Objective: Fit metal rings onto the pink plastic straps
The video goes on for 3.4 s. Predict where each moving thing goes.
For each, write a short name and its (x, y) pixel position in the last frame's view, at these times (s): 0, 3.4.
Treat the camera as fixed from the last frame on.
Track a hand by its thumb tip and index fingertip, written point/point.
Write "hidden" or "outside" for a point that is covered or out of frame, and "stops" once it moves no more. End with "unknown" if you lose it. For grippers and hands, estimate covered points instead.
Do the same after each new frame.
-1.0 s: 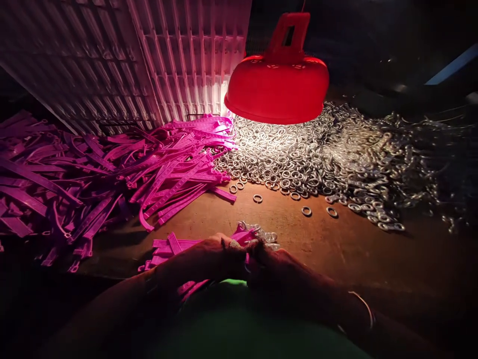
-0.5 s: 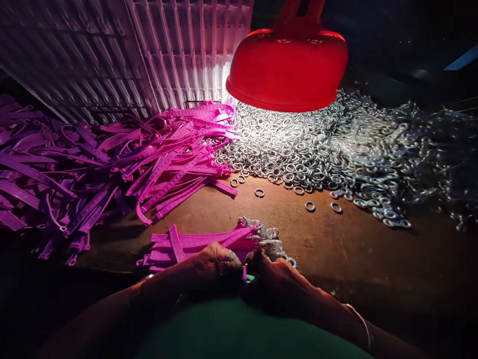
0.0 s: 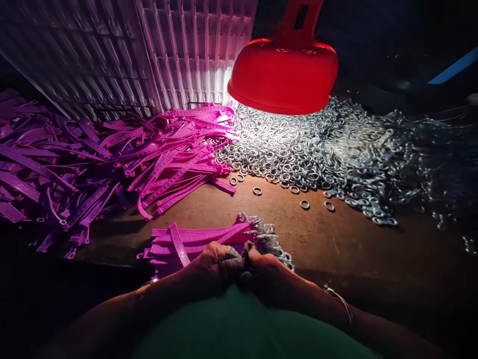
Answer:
right hand: (242, 280)/(245, 274) (244, 133)/(238, 130)

